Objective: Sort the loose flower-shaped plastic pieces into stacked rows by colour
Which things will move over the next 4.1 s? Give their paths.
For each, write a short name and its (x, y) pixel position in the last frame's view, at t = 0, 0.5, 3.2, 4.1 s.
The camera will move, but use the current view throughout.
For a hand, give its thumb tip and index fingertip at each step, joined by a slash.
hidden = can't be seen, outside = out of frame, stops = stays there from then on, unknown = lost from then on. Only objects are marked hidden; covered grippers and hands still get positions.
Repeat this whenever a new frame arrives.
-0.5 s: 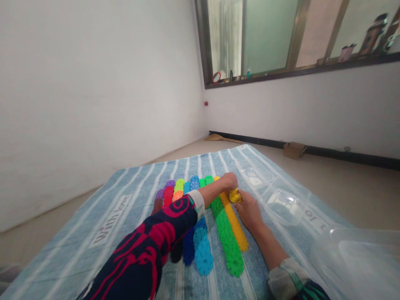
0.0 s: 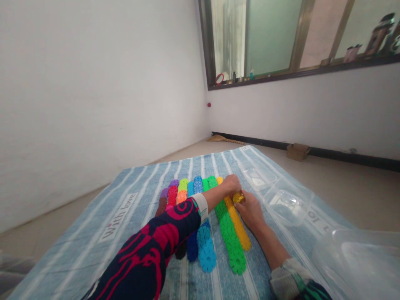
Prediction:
stack of yellow flower-shaped pieces: (238, 197) (239, 197) outside outside
right hand: (239, 203)/(237, 195) (238, 202)/(237, 196) outside outside

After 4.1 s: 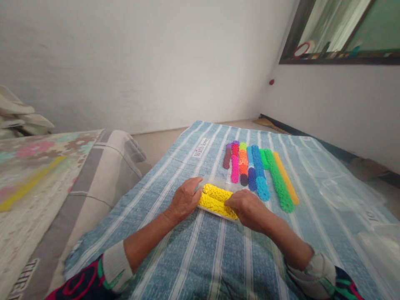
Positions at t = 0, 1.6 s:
stack of yellow flower-shaped pieces: (217, 193) (238, 186)
clear plastic tub with yellow pieces: (218, 203) (234, 193)
right hand: (233, 207)/(229, 213) (259, 196)/(258, 183)

